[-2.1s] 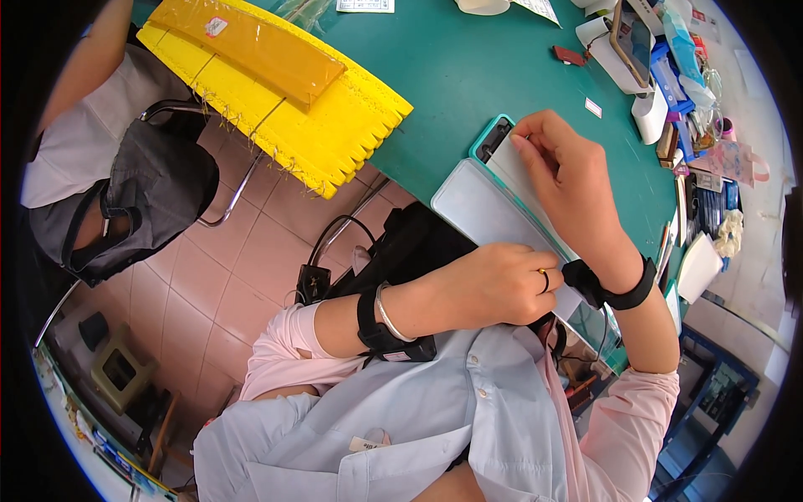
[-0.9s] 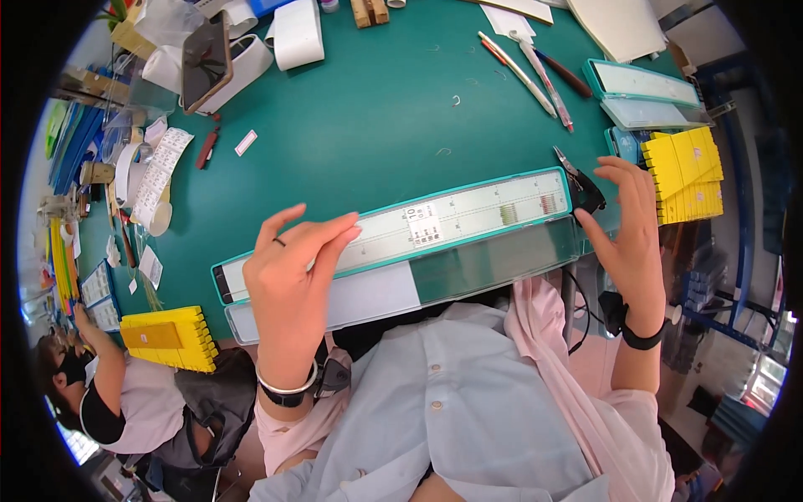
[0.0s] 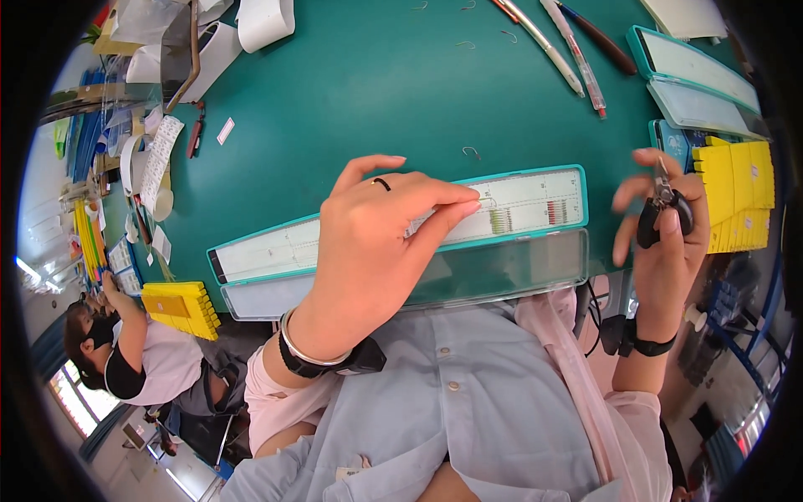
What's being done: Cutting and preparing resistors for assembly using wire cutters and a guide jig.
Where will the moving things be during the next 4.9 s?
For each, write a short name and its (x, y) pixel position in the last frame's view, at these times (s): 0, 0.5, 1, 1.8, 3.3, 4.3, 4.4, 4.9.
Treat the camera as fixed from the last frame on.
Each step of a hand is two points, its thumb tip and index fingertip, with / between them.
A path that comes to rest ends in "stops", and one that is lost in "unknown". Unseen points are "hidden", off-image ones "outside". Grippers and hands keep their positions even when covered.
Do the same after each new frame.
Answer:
black-handled wire cutters: (664, 208) (565, 239) (528, 211) (522, 212) (522, 215) (527, 210) (552, 198) (595, 209)
left hand: (460, 205)/(461, 199) (439, 224)/(437, 219) (434, 225)/(432, 216) (434, 226)/(430, 212) (441, 306)/(444, 228) (428, 276)/(414, 230) (420, 254)/(408, 222) (428, 183)/(430, 176)
right hand: (650, 206)/(659, 199) (583, 230)/(601, 208) (530, 228)/(557, 195) (534, 220)/(564, 200) (541, 232)/(566, 213) (550, 224)/(577, 195) (571, 209)/(598, 177) (621, 212)/(636, 189)

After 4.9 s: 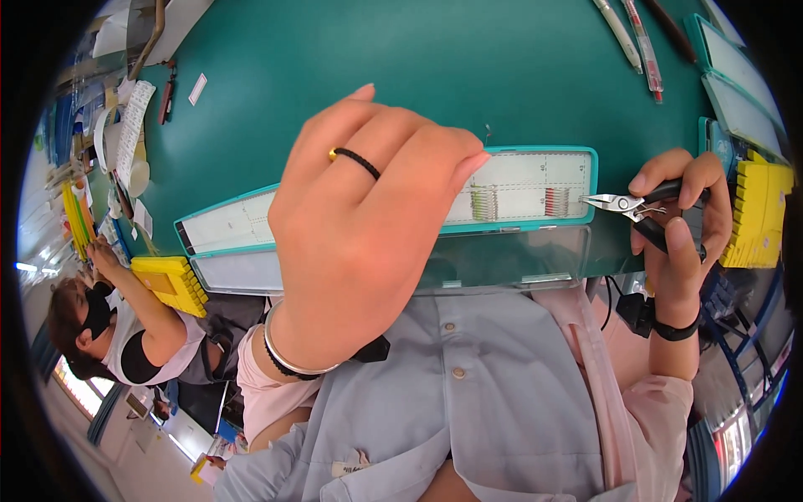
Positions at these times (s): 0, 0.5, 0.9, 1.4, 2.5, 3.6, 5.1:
black-handled wire cutters: (645, 208) (634, 209) (635, 210) (632, 201) (632, 202) (636, 203) (668, 167)
left hand: (451, 149)/(457, 143) (510, 179)/(522, 171) (517, 202)/(517, 193) (511, 286)/(542, 187) (504, 287)/(527, 193) (502, 292)/(534, 196) (438, 298)/(421, 195)
right hand: (675, 223)/(687, 194) (661, 235)/(678, 194) (651, 239)/(681, 206) (645, 221)/(672, 202) (648, 213)/(677, 205) (657, 219)/(683, 209) (658, 189)/(688, 153)

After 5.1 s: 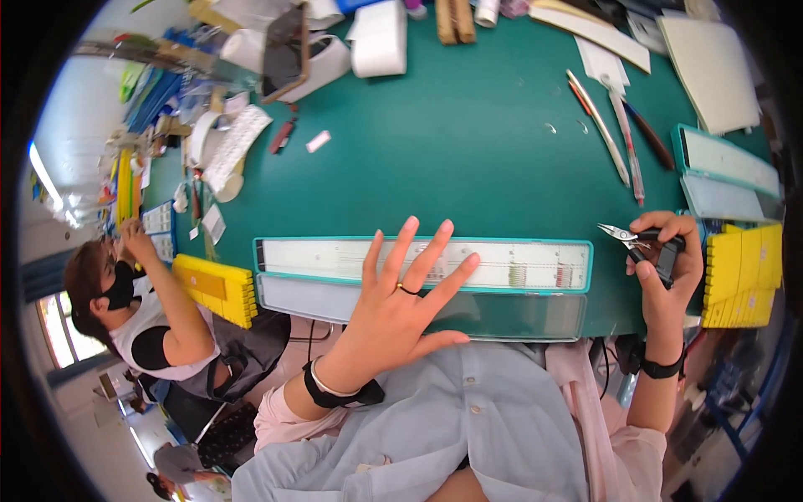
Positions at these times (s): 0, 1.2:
left hand: (473, 343)/(476, 264) (291, 156)/(288, 149)

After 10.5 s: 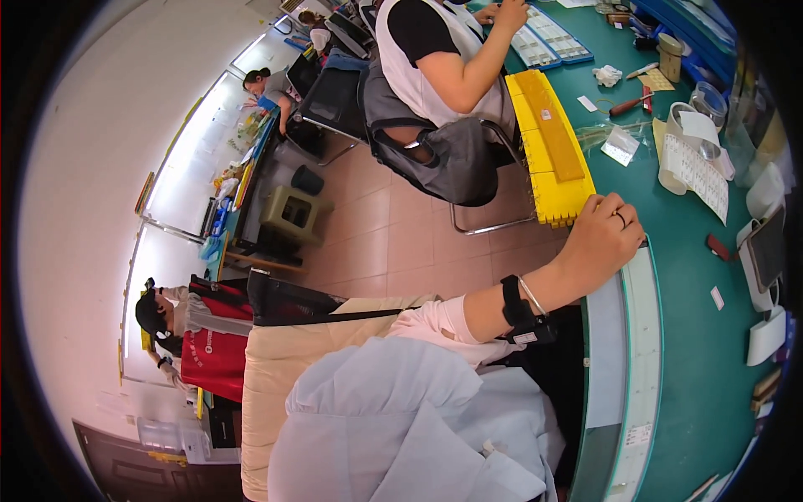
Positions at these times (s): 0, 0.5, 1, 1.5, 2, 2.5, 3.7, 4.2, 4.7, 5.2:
left hand: (634, 239)/(632, 238) (634, 242)/(631, 238) (641, 244)/(636, 241) (641, 238)/(640, 233) (649, 241)/(646, 236) (658, 240)/(651, 231) (652, 249)/(651, 248) (650, 255)/(651, 253) (640, 242)/(643, 222) (635, 248)/(637, 243)
right hand: outside outside outside (687, 500)/(686, 484) (725, 451)/(721, 434) unknown

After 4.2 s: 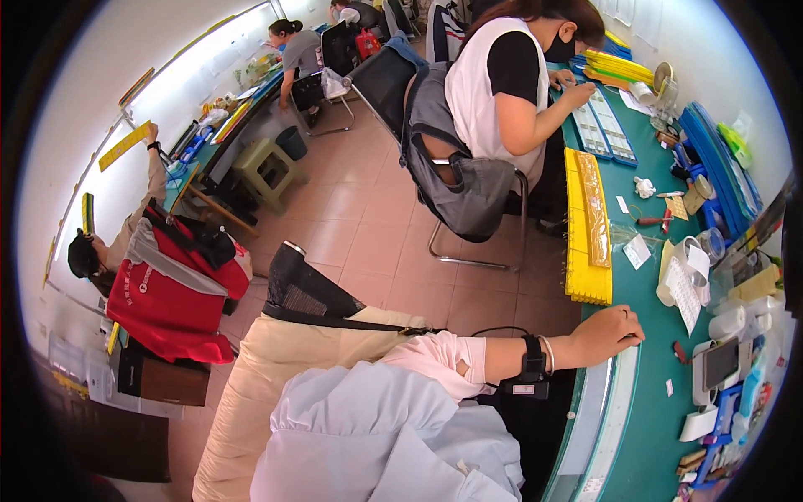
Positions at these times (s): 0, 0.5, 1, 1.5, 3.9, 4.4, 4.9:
left hand: (634, 344)/(634, 342) (632, 332)/(638, 318) (625, 335)/(628, 332) stops

